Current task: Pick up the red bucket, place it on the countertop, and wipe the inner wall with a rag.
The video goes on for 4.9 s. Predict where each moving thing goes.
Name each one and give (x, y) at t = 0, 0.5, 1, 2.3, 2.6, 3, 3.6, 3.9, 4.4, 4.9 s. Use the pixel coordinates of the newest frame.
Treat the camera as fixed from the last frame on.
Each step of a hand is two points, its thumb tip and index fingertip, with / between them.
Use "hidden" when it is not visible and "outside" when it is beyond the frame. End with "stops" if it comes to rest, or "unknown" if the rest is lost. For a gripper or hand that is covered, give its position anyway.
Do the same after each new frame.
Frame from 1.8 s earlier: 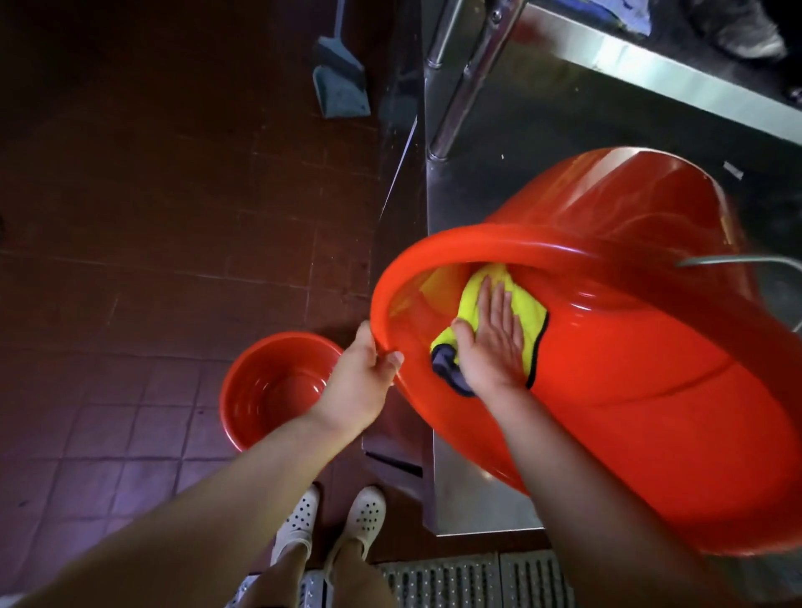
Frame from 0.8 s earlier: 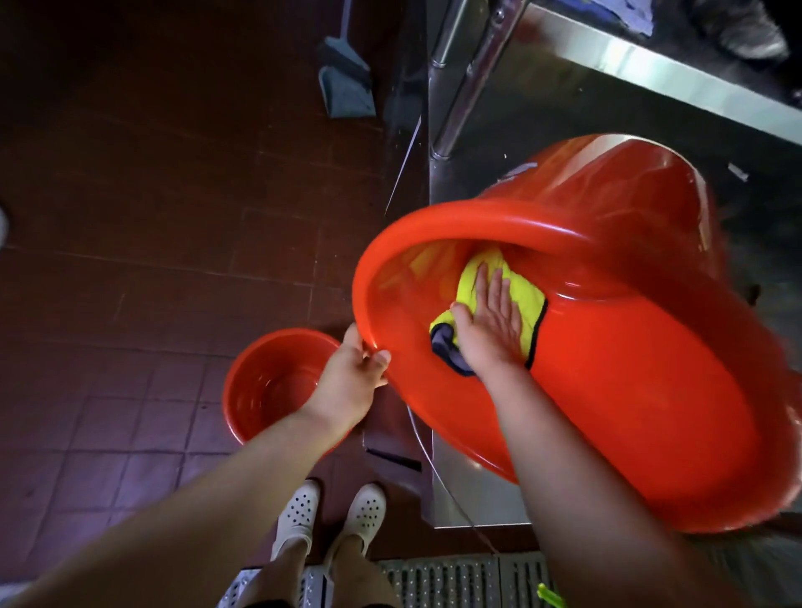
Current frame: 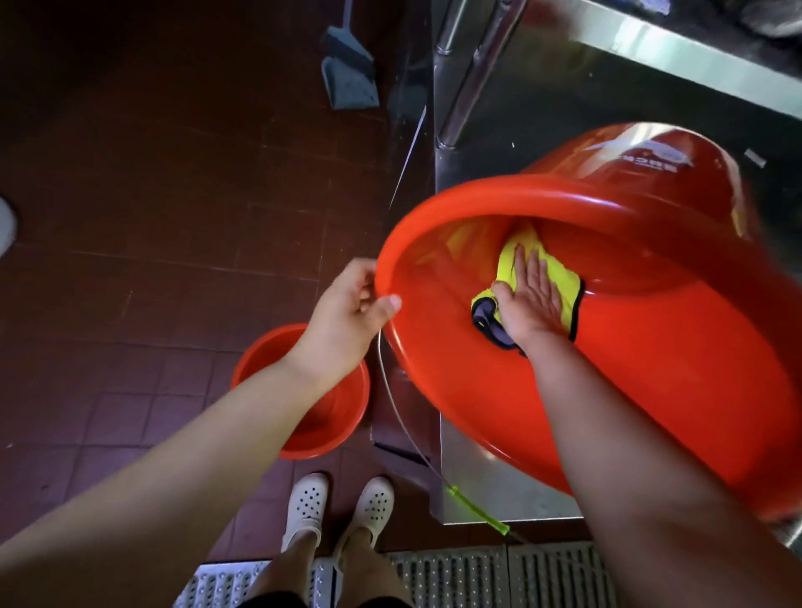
large red bucket with wire handle: (608, 320) (628, 350) (623, 332) (622, 340) (628, 350) (641, 335) (621, 338) (612, 318) (600, 308) (615, 330)
yellow rag with dark trim: (529, 288) (451, 356) (534, 301) (508, 316) (455, 357) (539, 306) (447, 360) (491, 329) (525, 296) (461, 339)
left hand: (397, 297)/(396, 279) (409, 304)/(401, 287) (405, 305)/(397, 277) (381, 327)/(379, 312) (390, 308)/(386, 288) (410, 276)/(412, 247) (381, 304)/(374, 284) (396, 269)/(388, 242) (369, 318)/(361, 296) (388, 305)/(369, 295)
right hand: (497, 284)/(521, 249) (416, 366)/(448, 307) (498, 293)/(523, 258) (469, 308)/(503, 271) (419, 363)/(454, 305) (499, 299)/(524, 264) (409, 364)/(443, 306) (454, 333)/(471, 281) (492, 291)/(515, 256) (427, 345)/(457, 290)

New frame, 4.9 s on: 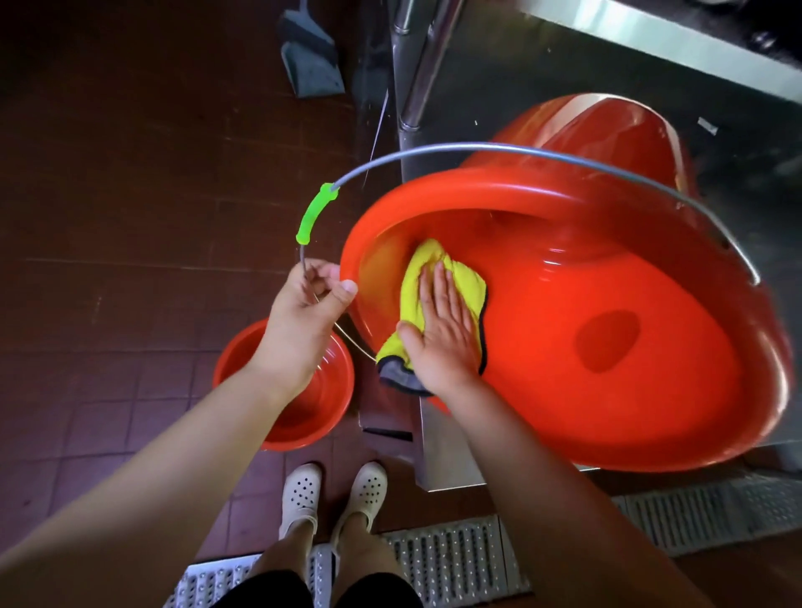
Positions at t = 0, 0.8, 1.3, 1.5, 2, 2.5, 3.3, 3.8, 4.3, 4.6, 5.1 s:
large red bucket with wire handle: (570, 288) (575, 308) (580, 312) (575, 303) (571, 317) (678, 292) (624, 265) (638, 262) (651, 244) (653, 243) (656, 237)
yellow rag with dark trim: (434, 313) (452, 312) (505, 285) (502, 278) (436, 336) (543, 348) (513, 332) (472, 358) (497, 311) (472, 336) (455, 318)
left hand: (356, 282)/(337, 273) (377, 302)/(361, 282) (392, 256)/(366, 245) (384, 260)/(359, 230) (366, 275)/(343, 270) (479, 138)/(424, 127) (476, 141)/(495, 61) (464, 155)/(488, 58) (467, 162)/(490, 80) (463, 155)/(483, 79) (477, 173)/(479, 91)
right hand: (400, 322)/(426, 266) (414, 312)/(445, 264) (472, 279)/(496, 244) (473, 273)/(497, 239) (403, 348)/(423, 287) (532, 333)/(513, 318) (513, 324)/(490, 303) (470, 402)/(425, 388) (509, 334)/(477, 314) (466, 372)/(435, 363) (452, 318)/(419, 302)

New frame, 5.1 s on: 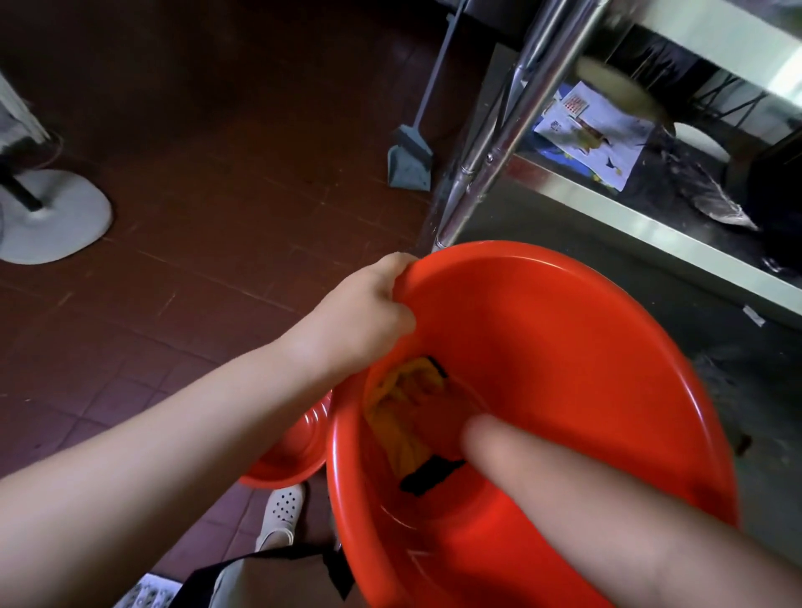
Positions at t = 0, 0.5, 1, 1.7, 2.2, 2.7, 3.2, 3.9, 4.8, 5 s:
large red bucket with wire handle: (533, 414) (509, 416) (505, 400) (537, 412) (528, 417) (539, 418) (547, 416) (527, 412) (549, 421) (514, 395)
yellow rag with dark trim: (414, 420) (404, 435) (428, 418) (418, 415) (453, 473) (461, 425) (476, 426) (493, 261) (526, 275) (480, 260)
left hand: (407, 320)/(429, 264) (447, 285)/(463, 249) (416, 289)/(474, 237) (412, 290)/(467, 227) (408, 293)/(466, 229) (415, 288)/(467, 223) (424, 295)/(479, 237) (449, 299)/(466, 264) (480, 298)/(460, 213) (452, 281)/(463, 192)
right hand: (409, 420)/(389, 395) (367, 460)/(351, 438) (414, 428)/(402, 384) (389, 443)/(375, 403) (484, 508)/(449, 495) (427, 447)/(439, 392) (475, 402)/(473, 377) (487, 308)/(493, 227) (520, 287)/(534, 224) (494, 296)/(489, 224)

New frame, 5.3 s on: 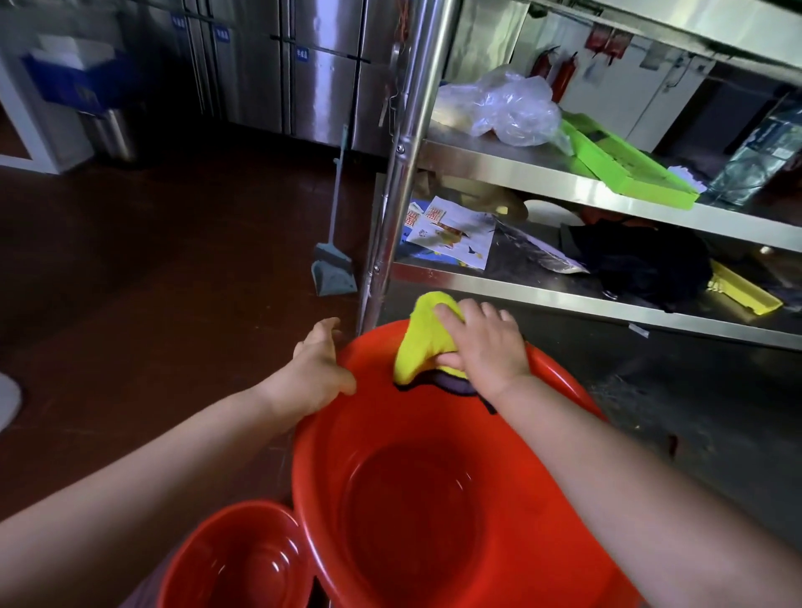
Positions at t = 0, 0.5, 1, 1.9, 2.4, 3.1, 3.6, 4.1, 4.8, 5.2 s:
large red bucket with wire handle: (457, 470) (464, 472) (454, 473) (433, 486) (475, 500) (464, 500) (457, 494) (485, 488) (458, 482) (470, 498)
yellow rag with dark trim: (432, 342) (425, 350) (435, 349) (403, 361) (470, 374) (439, 373) (410, 363) (503, 373) (473, 356) (554, 418)
left hand: (350, 386)/(341, 315) (365, 384)/(350, 303) (353, 381)/(337, 315) (358, 377)/(352, 348) (358, 413)/(340, 381) (372, 396)/(362, 370) (363, 399)/(353, 378) (381, 399)/(359, 375) (381, 364)/(374, 335) (385, 377)/(380, 344)
right hand: (435, 366)/(441, 311) (430, 369)/(423, 315) (415, 365)/(426, 317) (399, 374)/(396, 328) (443, 381)/(472, 333) (426, 383)/(438, 335) (403, 398)/(388, 337) (476, 375)/(502, 330) (449, 362)/(473, 317) (529, 409)/(568, 367)

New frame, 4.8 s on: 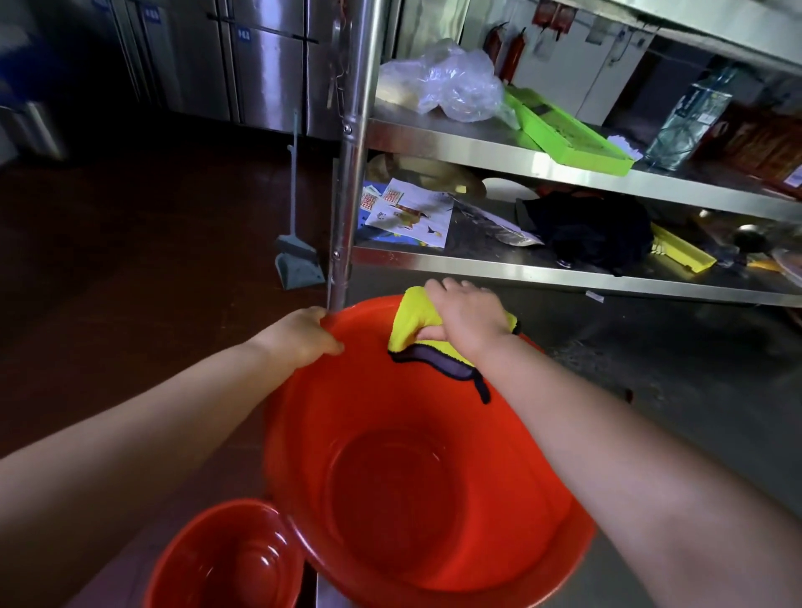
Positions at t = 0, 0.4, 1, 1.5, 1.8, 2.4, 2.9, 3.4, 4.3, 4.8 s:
large red bucket with wire handle: (429, 451) (444, 459) (409, 462) (420, 471) (415, 467) (400, 472) (422, 457) (427, 440) (435, 410) (430, 429)
yellow rag with dark trim: (436, 331) (514, 382) (552, 483) outside outside (421, 598) (436, 562) (443, 550) (565, 468) (479, 419)
left hand: (345, 347)/(337, 319) (349, 359)/(342, 327) (307, 419)/(283, 388) (280, 507)/(243, 453) (301, 471)/(281, 420) (311, 531)/(279, 589) (351, 506)/(314, 536) (338, 437)/(301, 453) (361, 379)/(336, 389) (466, 359)/(477, 363)
right hand: (413, 338)/(434, 293) (492, 376)/(525, 333) (565, 488)/(564, 421) outside outside/(527, 601) outside (425, 598)/(459, 589) outside/(483, 555) (607, 442)/(577, 445) (520, 400)/(477, 376)

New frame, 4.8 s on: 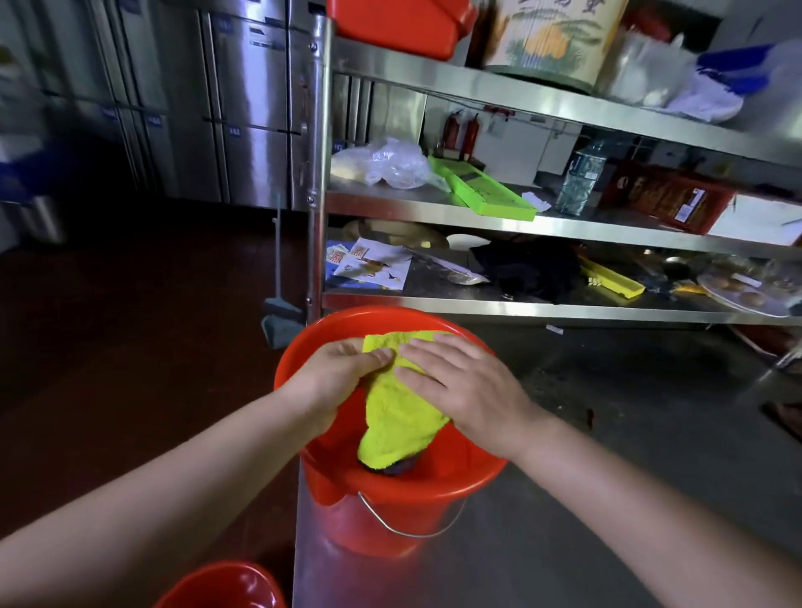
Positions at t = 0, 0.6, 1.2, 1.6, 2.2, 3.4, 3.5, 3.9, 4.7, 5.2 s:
large red bucket with wire handle: (388, 432) (388, 432) (382, 442) (387, 476) (392, 493) (395, 484) (395, 486) (387, 493) (377, 488) (371, 481)
yellow rag with dark trim: (403, 399) (357, 415) (514, 465) (600, 434) (433, 465) (382, 540) (388, 504) (410, 427) (385, 517) (397, 440)
left hand: (392, 354)/(402, 358) (355, 356)/(361, 359) (352, 447)/(362, 423) (400, 356)/(397, 354) (380, 351)/(380, 349) (406, 340)/(401, 344) (401, 341)/(398, 345) (388, 342)/(387, 354) (393, 339)/(393, 339) (367, 344)/(367, 345)
right hand: (430, 378)/(398, 364) (357, 413)/(366, 379) (526, 417)/(534, 417) (610, 363)/(619, 389) (375, 527)/(377, 457) (342, 590)/(328, 517) (354, 534)/(341, 477) (372, 435)/(369, 392) (355, 541)/(334, 495) (365, 449)/(355, 410)

